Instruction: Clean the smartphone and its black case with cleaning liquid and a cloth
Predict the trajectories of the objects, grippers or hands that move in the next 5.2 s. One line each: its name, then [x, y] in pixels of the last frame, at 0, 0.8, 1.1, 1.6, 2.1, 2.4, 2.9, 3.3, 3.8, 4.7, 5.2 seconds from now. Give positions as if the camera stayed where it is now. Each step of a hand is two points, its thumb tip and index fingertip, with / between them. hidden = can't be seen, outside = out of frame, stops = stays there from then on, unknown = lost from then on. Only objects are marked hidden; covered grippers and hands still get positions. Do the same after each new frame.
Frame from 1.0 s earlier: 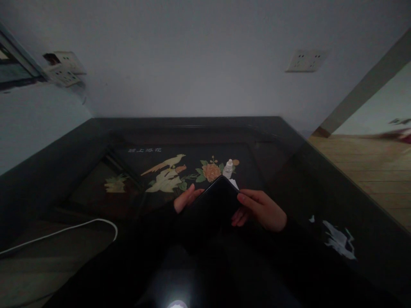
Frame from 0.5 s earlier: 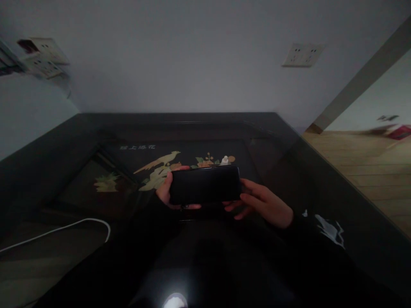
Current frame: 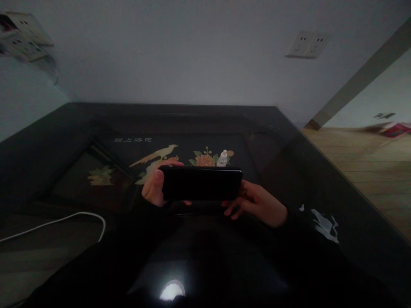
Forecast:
smartphone: [201, 184] [202, 185] [201, 188] [204, 181] [205, 182] [204, 191] [220, 199] [220, 203] [221, 210] [202, 189] [196, 189]
black phone case: [201, 185] [201, 186] [200, 188] [205, 179] [205, 180] [205, 189] [214, 196] [220, 208] [209, 213] [164, 173] [166, 179]
right hand: [235, 207]/[227, 192] [233, 211]/[224, 194] [231, 213]/[220, 193] [238, 183]/[236, 165] [236, 185]/[239, 169] [233, 185]/[234, 176] [239, 181]/[239, 184] [232, 195]/[232, 191] [217, 191]/[217, 182] [187, 173]/[194, 162] [183, 170]/[193, 156]

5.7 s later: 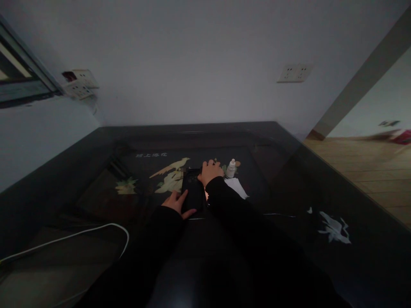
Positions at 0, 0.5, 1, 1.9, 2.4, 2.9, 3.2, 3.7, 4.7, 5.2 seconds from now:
smartphone: [208, 197] [208, 195] [210, 196] [222, 190] stops
white dropper cap: [233, 163] [233, 163] [233, 163] [233, 163] [231, 162] [232, 161] [232, 160] [231, 161] [241, 173] [244, 146]
left hand: [192, 208]/[186, 190] [190, 209]/[184, 191] [188, 207]/[181, 192] [190, 208]/[184, 189] [233, 171]/[227, 167] [234, 171]/[227, 167] [234, 171]/[227, 167] [234, 171]/[227, 166] stops
right hand: [201, 175]/[206, 166] [201, 174]/[208, 167] [203, 174]/[208, 169] [244, 158]/[242, 158] [229, 163]/[233, 163] [231, 162]/[231, 159] [230, 162]/[231, 161] [231, 160]/[230, 160] [239, 174]/[239, 176] [244, 146]/[244, 146]

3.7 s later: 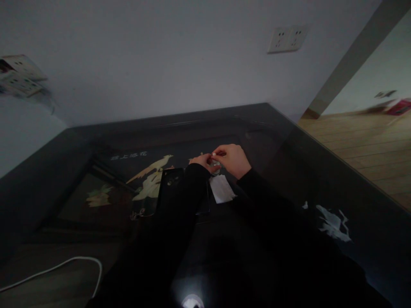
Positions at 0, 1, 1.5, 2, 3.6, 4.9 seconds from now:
black phone case: [169, 188] [169, 188] [169, 188] [169, 188] [173, 195] [196, 226]
white cloth: [222, 189] [222, 189] [222, 189] [222, 189] [227, 191] [229, 202]
white dropper cap: [214, 157] [223, 173] [222, 140] [214, 153] stops
left hand: [219, 167]/[213, 161] [216, 166]/[214, 159] [218, 166]/[215, 158] [218, 166]/[213, 156] [166, 183]/[160, 171] [188, 201]/[211, 202]
right hand: [214, 156]/[213, 156] [221, 174]/[222, 176] [223, 141]/[224, 140] [214, 154]/[211, 149] [225, 182]/[224, 175] [230, 200]/[227, 197]

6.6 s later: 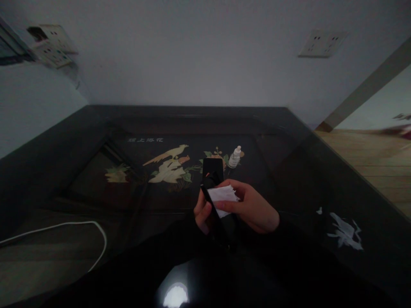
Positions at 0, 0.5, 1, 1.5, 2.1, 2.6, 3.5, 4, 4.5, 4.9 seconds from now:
white cloth: [223, 199] [224, 203] [222, 199] [223, 201] [229, 220] [235, 231] [227, 213] [237, 235] [224, 202] [229, 212]
left hand: [209, 201]/[212, 181] [210, 205]/[210, 179] [209, 206]/[211, 180] [210, 207]/[212, 181] [208, 206]/[210, 182] [207, 206]/[208, 180] [208, 211]/[211, 182] stops
right hand: [216, 207]/[216, 193] [220, 212]/[220, 199] [217, 203]/[218, 198] [213, 202]/[214, 196] [220, 219]/[219, 213] [226, 232]/[225, 227] [219, 217]/[219, 215] [230, 239]/[229, 238] [215, 208]/[215, 205] [221, 216]/[221, 214]

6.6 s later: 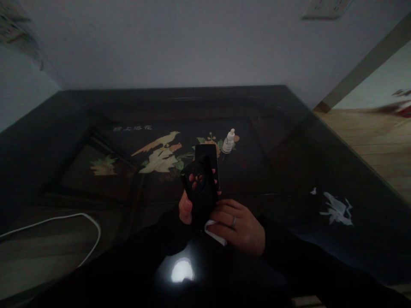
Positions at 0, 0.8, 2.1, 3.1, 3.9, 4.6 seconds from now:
black phone case: [201, 192] [200, 190] [200, 189] [199, 189] [210, 203] [207, 213]
white cloth: [215, 234] [214, 232] [213, 230] [212, 231] [242, 192] [230, 214]
left hand: [188, 201]/[196, 174] [192, 197]/[196, 173] [192, 193]/[197, 170] [189, 191]/[195, 169] [203, 198]/[220, 189] [213, 196]/[225, 196]
right hand: [214, 227]/[209, 229] [213, 223]/[209, 225] [214, 224]/[207, 223] [211, 225]/[207, 225] [242, 194]/[234, 192] [229, 214]/[226, 213]

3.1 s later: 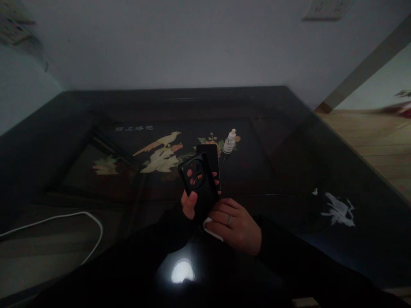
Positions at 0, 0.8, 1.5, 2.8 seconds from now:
black phone case: [200, 188] [210, 202] [208, 213] [208, 214]
white cloth: [213, 230] [243, 192] [230, 213] [218, 243]
left hand: [190, 190]/[196, 169] [204, 197]/[221, 188] [214, 196]/[226, 196] [206, 187]/[230, 206]
right hand: [212, 224]/[207, 224] [242, 193]/[235, 192] [229, 213]/[227, 212] [223, 250]/[223, 252]

